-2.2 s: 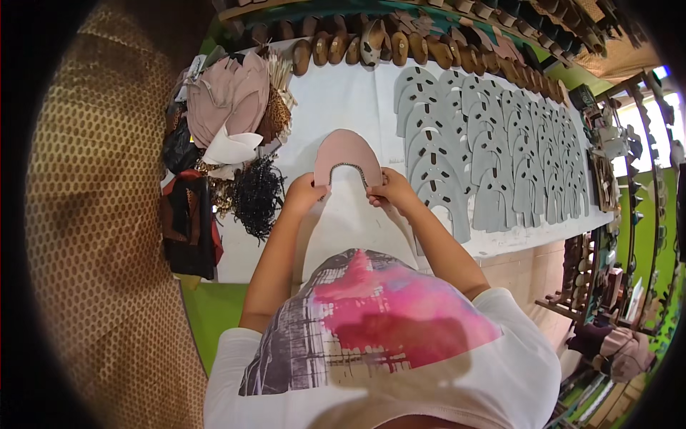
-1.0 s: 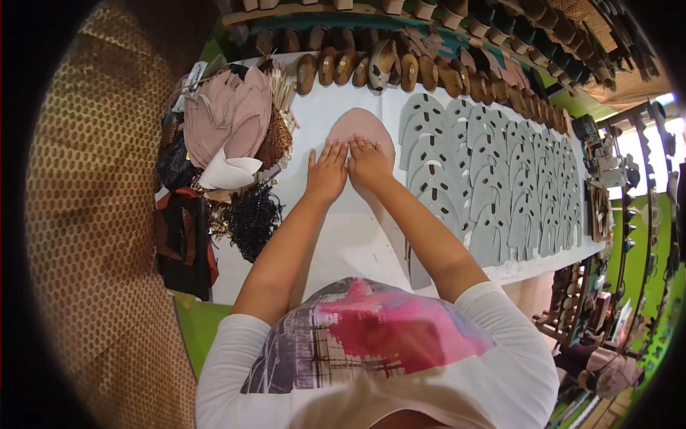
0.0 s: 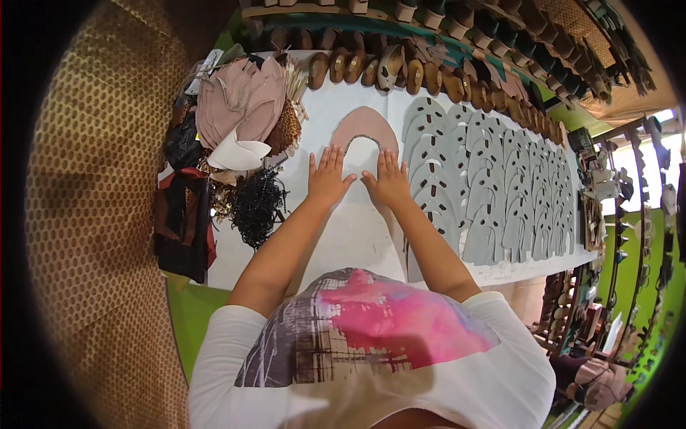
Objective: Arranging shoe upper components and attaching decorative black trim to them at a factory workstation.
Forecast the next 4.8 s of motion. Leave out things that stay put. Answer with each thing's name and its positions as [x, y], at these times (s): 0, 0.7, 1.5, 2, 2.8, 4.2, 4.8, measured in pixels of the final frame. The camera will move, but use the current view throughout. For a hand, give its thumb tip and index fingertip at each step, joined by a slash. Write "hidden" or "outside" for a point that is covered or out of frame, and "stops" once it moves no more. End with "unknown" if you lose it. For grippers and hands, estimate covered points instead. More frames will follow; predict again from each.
right hand: [364, 173]/[385, 152] [370, 184]/[392, 162] stops

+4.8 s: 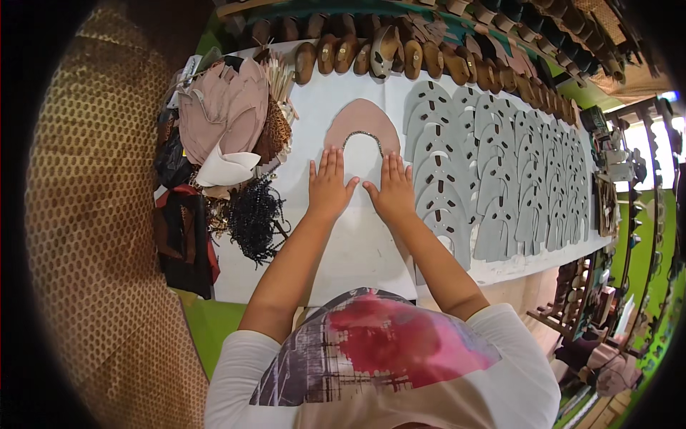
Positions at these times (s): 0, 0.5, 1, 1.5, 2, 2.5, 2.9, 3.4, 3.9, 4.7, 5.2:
pink U-shaped shoe upper with white backing: [224, 168] [224, 168] [226, 160] [218, 154] [258, 183] [329, 233] [343, 250] [354, 209] stops
right hand: [366, 182]/[390, 156] [374, 185]/[391, 156] [310, 174]/[310, 147] [240, 162]/[251, 157] [322, 178]/[334, 171] [368, 210]/[357, 200] [381, 241]/[365, 235] [416, 210]/[411, 204] [383, 230]/[387, 214] [363, 219]/[372, 195] [328, 220]/[328, 200]

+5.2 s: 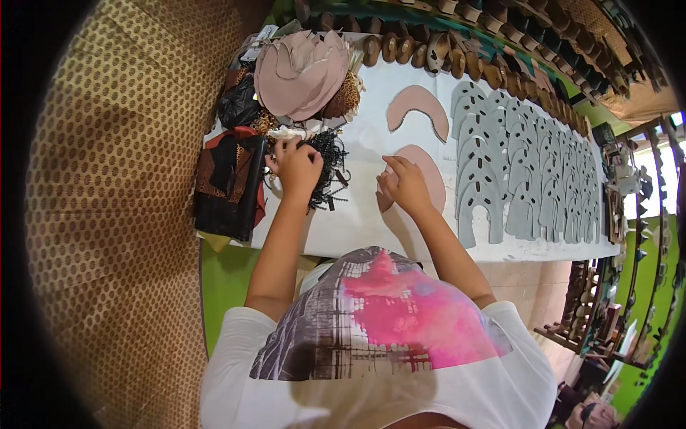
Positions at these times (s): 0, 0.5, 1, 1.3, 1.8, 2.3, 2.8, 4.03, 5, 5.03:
black decorative trim strip: hidden [321, 140] [355, 150] [372, 158] [394, 171] [397, 194] [408, 207] [418, 205] stops
left hand: [318, 157]/[314, 156] [312, 141]/[308, 137] [348, 157]/[347, 145] [364, 170]/[364, 168] [365, 175]/[364, 172] [386, 195]/[389, 190] [374, 212]/[374, 211] [373, 220]/[375, 216] [370, 220]/[380, 208] [370, 220]/[381, 208]
right hand: [384, 176]/[386, 158] [338, 159]/[336, 142] [356, 150]/[352, 149] [382, 163]/[380, 162] [424, 177]/[420, 174] [395, 192]/[390, 195] [388, 209]/[389, 208] [384, 213]/[389, 211] [389, 218]/[395, 207] [390, 217]/[396, 207]

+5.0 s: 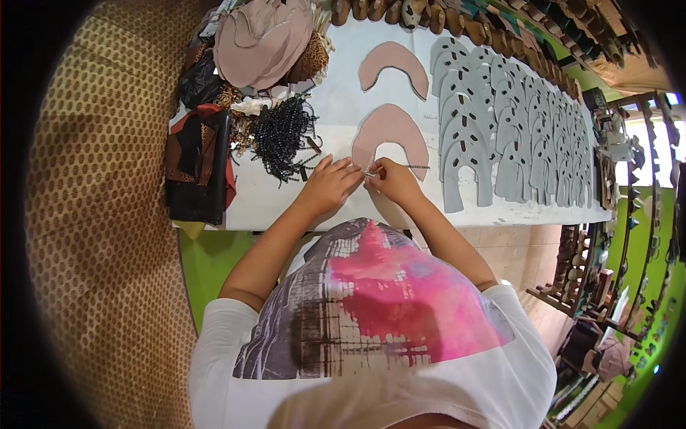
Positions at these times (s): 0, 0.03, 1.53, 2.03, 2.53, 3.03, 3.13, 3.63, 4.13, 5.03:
black decorative trim strip: [399, 167] [398, 168] [376, 156] [378, 151] [377, 150] [381, 142] [381, 143] [382, 142] [382, 143] [391, 140]
left hand: [348, 188]/[358, 174] [348, 188]/[358, 174] [360, 187]/[363, 177] [364, 187]/[367, 176] [367, 183]/[371, 174] [369, 171]/[378, 151] [369, 171]/[378, 151] [371, 173]/[376, 148] [371, 174]/[375, 150] [373, 164]/[380, 144]
right hand: [368, 184]/[374, 172] [369, 183]/[375, 172] [378, 157]/[382, 153] [378, 156]/[386, 148] [378, 148]/[384, 143] [383, 141]/[390, 137] [384, 141]/[389, 137] [383, 141]/[391, 139] [385, 143]/[388, 139] [402, 141]/[400, 139]

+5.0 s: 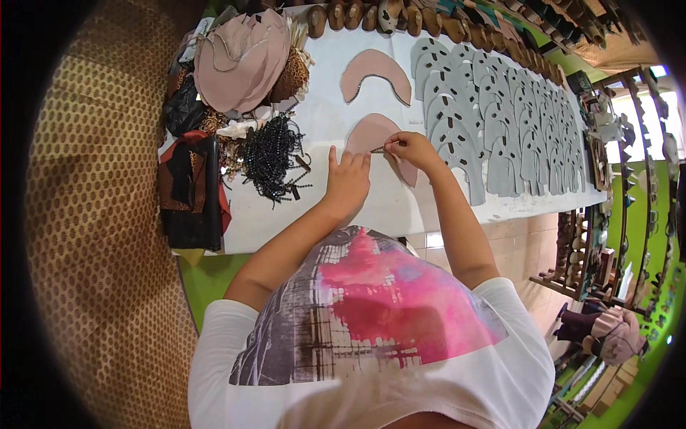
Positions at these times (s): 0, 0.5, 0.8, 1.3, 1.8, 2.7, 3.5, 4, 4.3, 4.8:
right hand: [390, 149]/[387, 147] [390, 153]/[388, 149] [390, 153]/[386, 151] [398, 155]/[394, 151] [397, 163]/[397, 161] [403, 175]/[402, 169] [406, 185]/[403, 179] [408, 185]/[408, 179] stops

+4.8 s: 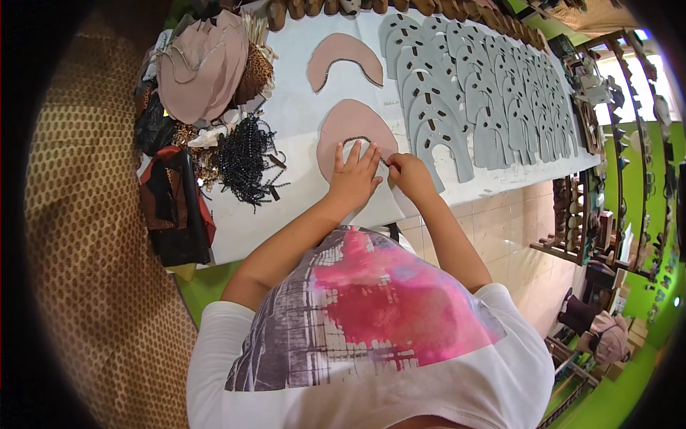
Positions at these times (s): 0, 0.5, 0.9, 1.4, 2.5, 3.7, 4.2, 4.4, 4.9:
pink U-shaped shoe upper with white backing: [353, 118] [353, 118] [353, 118] [353, 118] [353, 118] [346, 91] [338, 56] stops
black decorative trim strip: [360, 137] [361, 137] [360, 137] [360, 137] hidden [346, 110] [341, 72] stops
left hand: [378, 179]/[378, 149] [378, 179]/[378, 150] [376, 179]/[377, 149] [341, 170]/[321, 142] [341, 169]/[337, 149] [316, 115]/[309, 114] [301, 121]/[286, 109] [260, 147]/[242, 139] [217, 120]/[199, 111]
right hand: [393, 168]/[391, 162] [397, 176]/[394, 167] [401, 180]/[396, 174] [386, 152]/[400, 133] [346, 172]/[345, 143] [371, 91]/[372, 89] [366, 97]/[363, 82] [347, 116]/[343, 107] [262, 104]/[257, 98]

